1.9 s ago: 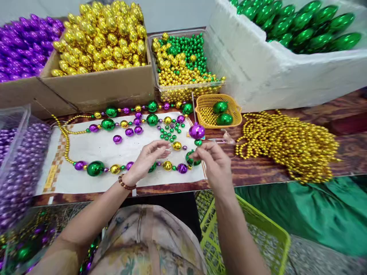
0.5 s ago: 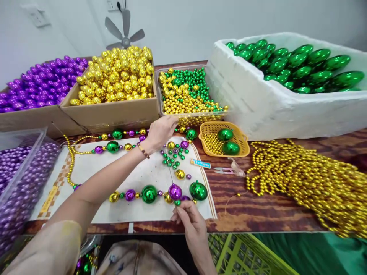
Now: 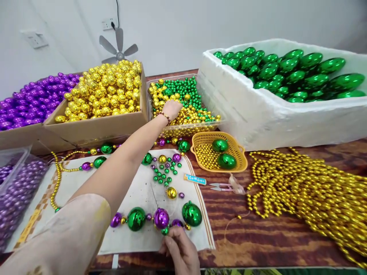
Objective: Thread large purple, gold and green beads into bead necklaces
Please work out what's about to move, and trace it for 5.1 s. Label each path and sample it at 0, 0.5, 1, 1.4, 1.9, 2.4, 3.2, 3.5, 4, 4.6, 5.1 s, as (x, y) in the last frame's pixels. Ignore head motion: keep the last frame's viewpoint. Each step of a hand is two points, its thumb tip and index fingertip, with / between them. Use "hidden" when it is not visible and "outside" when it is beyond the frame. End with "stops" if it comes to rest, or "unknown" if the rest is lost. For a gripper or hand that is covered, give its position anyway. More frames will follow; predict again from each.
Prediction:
long threading needle: (155, 199) (164, 186) (158, 184) (157, 185) (157, 175) (170, 177) (194, 167) (228, 167) (344, 178) (247, 158) (249, 167)
large purple bead: (161, 218) (170, 199) (170, 200) (170, 200) (164, 184) (168, 187) (176, 182) (193, 177) (176, 184) (159, 190) (159, 190)
small green bead: (165, 231) (173, 214) (174, 214) (174, 215) (165, 195) hidden hidden hidden hidden (167, 188) (167, 188)
small gold bead: hidden (153, 153) (145, 166) (145, 166) (153, 175) hidden hidden hidden hidden hidden (148, 190)
left hand: (176, 109)/(180, 111) (153, 151)/(157, 152) (144, 163)/(148, 162) (145, 162)/(150, 162) (150, 173)/(157, 172) (169, 178)/(169, 189) (185, 171)/(180, 186) (211, 168)/(208, 183) (253, 161)/(246, 177) (159, 187)/(159, 189) (145, 188)/(145, 191)
right hand: (170, 232)/(165, 243) (171, 223)/(169, 230) (169, 222)/(169, 231) (170, 223)/(169, 232) (158, 203)/(160, 208) (169, 178)/(168, 175) (187, 164)/(189, 159) (222, 164)/(223, 160) (355, 158)/(357, 170) (201, 170)/(195, 169) (204, 187)/(199, 188)

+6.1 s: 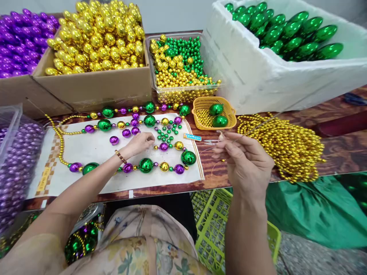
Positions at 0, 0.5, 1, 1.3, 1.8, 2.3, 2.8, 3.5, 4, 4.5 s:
long threading needle: (241, 142) (221, 165) (210, 160) (212, 158) (179, 142) (170, 138) (168, 120) (189, 122) (195, 122) (191, 123)
large green bead: (216, 109) (216, 109) (223, 106) (226, 102) (166, 107) (161, 107) (172, 131) (189, 138) (195, 139) (192, 143)
left hand: (153, 142)/(155, 144) (204, 106)/(206, 109) (229, 108)/(221, 102) (233, 107)/(231, 100) (160, 97)/(170, 103) (153, 99)/(162, 102) (168, 127)/(170, 116) (116, 139)/(119, 134) (156, 133)/(159, 133) (156, 129)/(159, 129)
right hand: (227, 143)/(229, 135) (210, 169)/(210, 165) (210, 170)/(208, 166) (210, 168)/(207, 163) (185, 161)/(180, 158) (177, 159)/(173, 158) (176, 150)/(171, 149) (185, 150)/(188, 152) (191, 150)/(193, 154) (191, 153)/(190, 156)

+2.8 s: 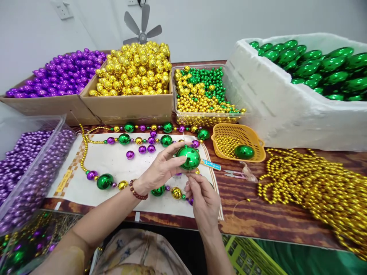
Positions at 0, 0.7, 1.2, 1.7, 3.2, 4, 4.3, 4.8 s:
long threading needle: (185, 145) (207, 150) (214, 151) (210, 152) (180, 158) (179, 158) (177, 157) (191, 128)
large green bead: (188, 158) (206, 168) (213, 170) (209, 173) (183, 171) (181, 170) (181, 169) (182, 156)
left hand: (186, 156)/(189, 144) (131, 154)/(134, 149) (171, 154)/(173, 154) (171, 150)/(173, 150) (178, 154)/(183, 155) (177, 152)/(182, 153) (175, 152)/(181, 153) (194, 134)/(196, 142)
right hand: (191, 179)/(185, 177) (201, 180)/(204, 183) (208, 182)/(210, 187) (207, 186)/(206, 189) (186, 181)/(186, 186) (182, 182)/(183, 185) (183, 180)/(184, 185) (179, 177)/(179, 173)

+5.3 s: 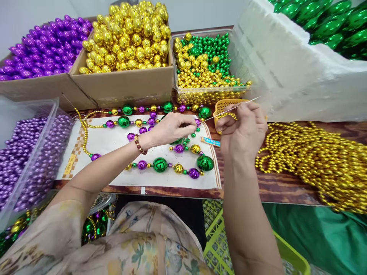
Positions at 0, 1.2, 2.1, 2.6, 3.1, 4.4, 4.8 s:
long threading needle: (232, 108) (360, 49) (248, 32) (194, 98) (191, 110) (169, 137) (169, 133)
large green bead: (177, 141) (167, 146) (170, 143) stops
large gold bead: hidden hidden hidden hidden (131, 53) (153, 112) (160, 117)
left hand: (194, 128)/(187, 137) (167, 136)/(169, 137) (155, 143)/(157, 144) (132, 55)/(129, 45) (137, 51)/(135, 43) (150, 106)/(153, 108) (158, 113)/(162, 112)
right hand: (235, 104)/(233, 112) (332, 50)/(314, 65) (209, 108)/(206, 104) (189, 127)/(186, 124) (187, 134)/(184, 131) (176, 152)/(171, 151) (175, 149)/(170, 147)

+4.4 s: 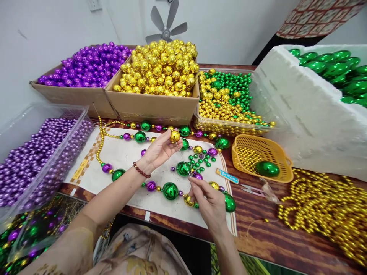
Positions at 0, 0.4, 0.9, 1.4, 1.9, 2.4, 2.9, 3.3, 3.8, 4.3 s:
long threading needle: (186, 164) (187, 160) (222, 150) (223, 155) (204, 156) (194, 160) (191, 157) (194, 157) (209, 158) (212, 157)
large gold bead: (175, 137) (184, 145) (219, 170) (218, 175) (207, 176) (194, 175) (196, 174) (194, 171) (209, 174) (210, 173)
small green bead: hidden hidden hidden hidden (192, 147) (182, 142) (189, 148) (194, 158) hidden hidden
left hand: (173, 130)/(176, 132) (183, 142)/(186, 140) (177, 149)/(178, 147) (192, 158)/(195, 162) (194, 145)/(192, 143) (182, 140)/(186, 137) (191, 150)/(194, 141) (200, 153)/(201, 152) (160, 128)/(161, 128) (97, 78)/(93, 79)
right hand: (192, 183)/(187, 180) (191, 179)/(186, 176) (214, 181)/(212, 182) (215, 190)/(212, 186) (208, 187)/(204, 187) (199, 188)/(195, 185) (199, 184)/(195, 185) (196, 184)/(194, 182) (208, 184)/(207, 184) (205, 183)/(209, 183)

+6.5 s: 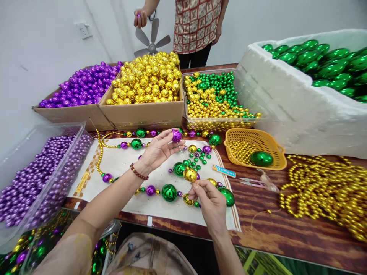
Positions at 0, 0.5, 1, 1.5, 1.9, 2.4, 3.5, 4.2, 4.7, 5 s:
long threading needle: (183, 156) (184, 155) (185, 156) (185, 156) (185, 154) (188, 133) (202, 140) (216, 119) (229, 89) (223, 90)
large gold bead: (190, 175) (191, 171) (190, 167) (188, 167) (187, 166) (183, 152) (167, 164) (168, 162) (166, 171) (172, 174)
small green bead: hidden hidden (186, 156) (185, 156) (185, 155) (186, 140) (174, 159) (171, 163) (168, 166) (167, 167)
large purple bead: (176, 136) (178, 141) (182, 147) (182, 147) (184, 146) (188, 130) (183, 153) (181, 148) (166, 157) (163, 159)
left hand: (176, 134)/(178, 131) (178, 141)/(180, 134) (181, 147)/(184, 140) (181, 146)/(184, 139) (182, 141)/(187, 137) (188, 123)/(195, 123) (191, 149)/(194, 155) (188, 152)/(188, 150) (171, 157)/(170, 155) (168, 161)/(167, 158)
right hand: (193, 183)/(192, 187) (194, 177)/(192, 181) (193, 175)/(191, 178) (189, 174)/(190, 178) (186, 173)/(187, 177) (180, 162)/(182, 162) (195, 141)/(200, 142) (207, 129)/(206, 136) (221, 118)/(217, 129) (218, 120)/(214, 132)

